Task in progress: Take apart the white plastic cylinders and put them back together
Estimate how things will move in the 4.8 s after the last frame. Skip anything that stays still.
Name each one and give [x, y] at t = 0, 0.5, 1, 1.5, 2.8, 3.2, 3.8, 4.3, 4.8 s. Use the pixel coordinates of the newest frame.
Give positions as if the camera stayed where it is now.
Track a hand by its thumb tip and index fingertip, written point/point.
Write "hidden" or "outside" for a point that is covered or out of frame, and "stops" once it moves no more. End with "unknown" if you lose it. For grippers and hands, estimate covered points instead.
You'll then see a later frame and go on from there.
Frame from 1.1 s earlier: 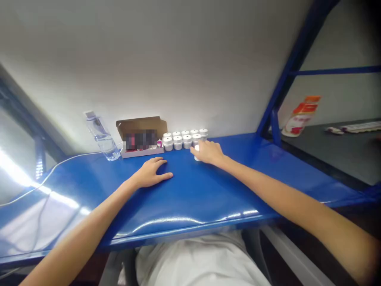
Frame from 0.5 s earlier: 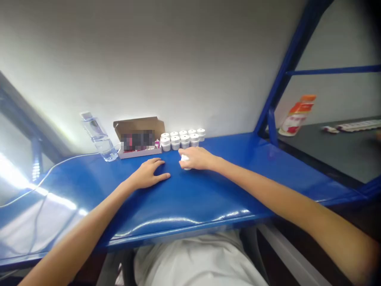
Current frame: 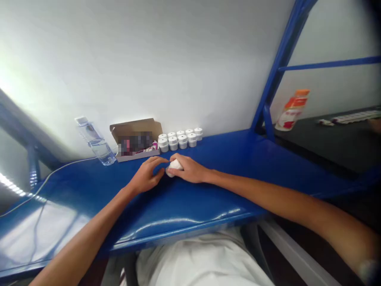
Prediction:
white plastic cylinder cap: [176, 164] [175, 164] [174, 160] [200, 137] [207, 135] [199, 136] [208, 134] stops
white plastic cylinder base: [171, 171] [168, 167] [164, 162] [154, 163] [131, 160] [123, 162] [111, 162] stops
white plastic cylinder cap: [198, 131] [198, 131] [198, 131] [198, 131] [198, 131] [197, 138] [195, 150] [184, 161] [180, 167]
white plastic cylinder base: [199, 137] [199, 137] [199, 137] [199, 137] [199, 137] [198, 145] [196, 159] [181, 169] [174, 172]
left hand: [165, 170]/[170, 164] [175, 173]/[172, 161] [171, 167]/[168, 160] [156, 164]/[153, 158] [133, 163]/[132, 155] [128, 164]/[124, 158] [117, 164]/[107, 158] [178, 180]/[175, 161] [178, 177]/[173, 171]
right hand: [170, 171]/[170, 164] [173, 157]/[177, 166] [172, 167]/[171, 157] [198, 142]/[201, 133] [207, 140]/[205, 132] [199, 140]/[198, 135] [189, 154]/[195, 154] [179, 152]/[184, 163] [174, 155]/[177, 167]

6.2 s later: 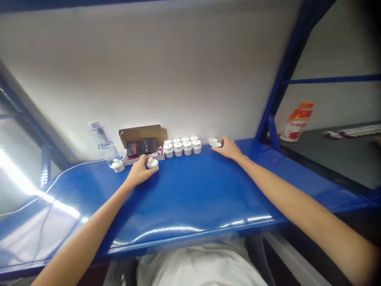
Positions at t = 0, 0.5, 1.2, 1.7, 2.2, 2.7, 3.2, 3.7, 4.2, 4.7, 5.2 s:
white plastic cylinder base: [152, 164] [131, 163] [128, 164] stops
white plastic cylinder cap: [197, 144] [197, 144] [184, 176] [180, 162] [203, 148] [205, 143] stops
white plastic cylinder base: [197, 150] [197, 150] [177, 180] [167, 167] [159, 168] [152, 165] [145, 164] [141, 162] stops
white plastic cylinder cap: [194, 138] [194, 138] [194, 138] [194, 138] [194, 138] [194, 138] [194, 138] [198, 148] [183, 173] [201, 147] [196, 144]
white plastic cylinder base: hidden hidden [195, 145] [195, 145] [195, 145] [195, 145] [195, 145] [198, 155] [177, 177] [159, 163] [164, 166]
left hand: [157, 168]/[151, 162] [136, 166]/[128, 161] [182, 186]/[180, 171] [163, 158]/[166, 167] [161, 169]/[161, 166] [156, 168]/[152, 162] [151, 167]/[145, 160] [149, 165]/[140, 153] [185, 182]/[178, 173] [162, 163]/[161, 156] [169, 169]/[166, 164]
right hand: [213, 149]/[220, 144] [199, 157]/[195, 144] [177, 162]/[179, 176] [179, 172]/[182, 167] [203, 151]/[208, 150] [199, 157]/[201, 154] [198, 155]/[196, 146] [195, 151]/[196, 145] [176, 163]/[178, 177] [202, 150]/[203, 146] [202, 153]/[197, 142]

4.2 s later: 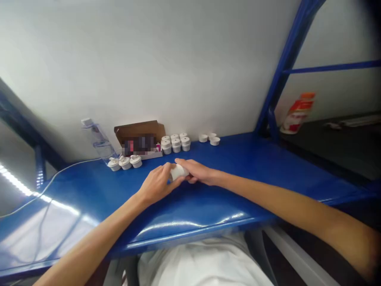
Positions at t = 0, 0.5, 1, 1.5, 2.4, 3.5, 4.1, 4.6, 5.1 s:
white plastic cylinder cap: [182, 170] [200, 142] [194, 140] stops
white plastic cylinder base: [175, 174] [157, 160] [162, 163] [165, 166] [146, 159] stops
white plastic cylinder cap: [186, 141] [186, 141] [186, 141] [186, 141] [190, 145] [183, 150] [205, 143] stops
white plastic cylinder base: [186, 148] [186, 148] [186, 148] [186, 148] [190, 152] [160, 162] [163, 166] [155, 161] [158, 158]
left hand: [183, 179]/[177, 170] [160, 160]/[159, 153] [167, 166]/[164, 161] [170, 167]/[167, 163] [151, 161]/[142, 152] [158, 152]/[160, 162] [167, 168]/[166, 162] [160, 164]/[156, 155] [156, 162]/[152, 153]
right hand: [174, 159]/[177, 174] [200, 145]/[201, 141] [201, 149]/[196, 138] [199, 151]/[193, 136] [190, 152]/[188, 141] [185, 157]/[183, 150] [203, 146]/[203, 141] [200, 150]/[200, 146] [186, 146]/[182, 136]

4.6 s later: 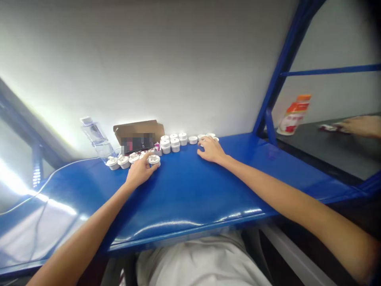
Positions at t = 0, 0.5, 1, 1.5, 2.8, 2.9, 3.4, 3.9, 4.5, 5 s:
white plastic cylinder cap: [183, 136] [182, 138] [181, 166] [173, 160] [196, 144] stops
white plastic cylinder base: [183, 142] [183, 144] [177, 172] [163, 163] [148, 171] [141, 173] [113, 173] [107, 175] [105, 172] [105, 172]
white plastic cylinder cap: [175, 142] [175, 142] [175, 142] [175, 142] [175, 142] [175, 142] [175, 142] [184, 158] [170, 162] [185, 150]
white plastic cylinder base: [176, 149] [176, 149] [176, 149] [176, 149] [176, 149] [176, 149] [176, 149] [184, 167] [163, 163] [162, 165]
left hand: [159, 164]/[155, 154] [155, 161]/[151, 153] [181, 180]/[177, 163] [167, 160]/[165, 164] [151, 176]/[152, 169] [143, 177]/[142, 170] [116, 176]/[112, 170] [116, 167]/[107, 161] [162, 155]/[159, 163] [163, 158]/[160, 164]
right hand: [199, 149]/[198, 146] [185, 146]/[180, 136] [175, 159]/[182, 166] [172, 166]/[171, 163] [191, 156]/[190, 154] [191, 156]/[190, 154] [180, 154]/[175, 142] [178, 160]/[183, 157] [169, 167]/[169, 162] [184, 156]/[185, 149]

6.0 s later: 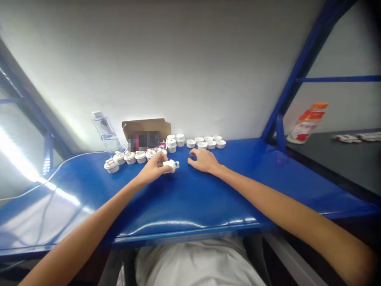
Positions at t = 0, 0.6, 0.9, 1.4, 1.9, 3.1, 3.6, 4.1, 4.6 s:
white plastic cylinder base: [170, 166] [166, 169] [157, 166] [130, 168] [124, 167] [118, 167] stops
white plastic cylinder cap: [180, 137] [180, 137] [180, 137] [180, 141] [187, 161] [191, 149] stops
white plastic cylinder base: [180, 144] [180, 144] [180, 144] [183, 155] [186, 170] [162, 161] [155, 166] [134, 168] hidden
white plastic cylinder cap: [171, 143] [171, 143] [171, 143] [171, 143] [171, 143] [171, 143] [171, 143] [171, 143] [185, 160]
white plastic cylinder base: [172, 149] [172, 149] [172, 149] [172, 149] [172, 149] [172, 149] [172, 149] [172, 149] [183, 169]
left hand: [173, 168]/[168, 162] [169, 175]/[170, 165] [161, 172]/[158, 163] [133, 173]/[126, 171] [124, 169]/[121, 162] [166, 162]/[166, 156] [158, 171]/[154, 162] [139, 171]/[137, 163] [160, 164]/[155, 155]
right hand: [189, 159]/[190, 156] [188, 159]/[188, 153] [188, 158]/[186, 151] [180, 146]/[179, 142] [182, 162]/[189, 162] [193, 153]/[193, 148] [190, 159]/[188, 155] [178, 156]/[172, 146] [178, 160]/[182, 158]

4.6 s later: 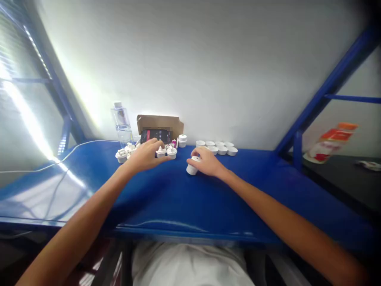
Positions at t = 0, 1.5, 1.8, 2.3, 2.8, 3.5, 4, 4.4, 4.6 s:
white plastic cylinder cap: [195, 160] [193, 155] [194, 155] [194, 143] stops
white plastic cylinder base: [192, 169] [168, 156] [160, 157] [160, 158] [155, 159] stops
white plastic cylinder cap: [182, 138] [182, 138] [182, 138] [182, 138] [182, 138] [188, 156] [188, 161] [194, 153] [193, 154]
white plastic cylinder base: [182, 145] [182, 145] [182, 145] [182, 145] [182, 145] [187, 164] [181, 163] [176, 163] [179, 167]
left hand: [170, 160]/[166, 151] [171, 159]/[165, 153] [162, 162]/[156, 157] [162, 162]/[156, 158] [156, 161]/[157, 151] [177, 163]/[173, 156] [186, 159]/[185, 156] [180, 155]/[181, 163] [184, 167]/[180, 163]
right hand: [188, 159]/[191, 158] [192, 159]/[199, 156] [190, 163]/[193, 165] [190, 165]/[189, 165] [188, 153]/[188, 151] [184, 157]/[187, 155] [186, 153]/[185, 158] [193, 158]/[190, 150] [193, 159]/[194, 154]

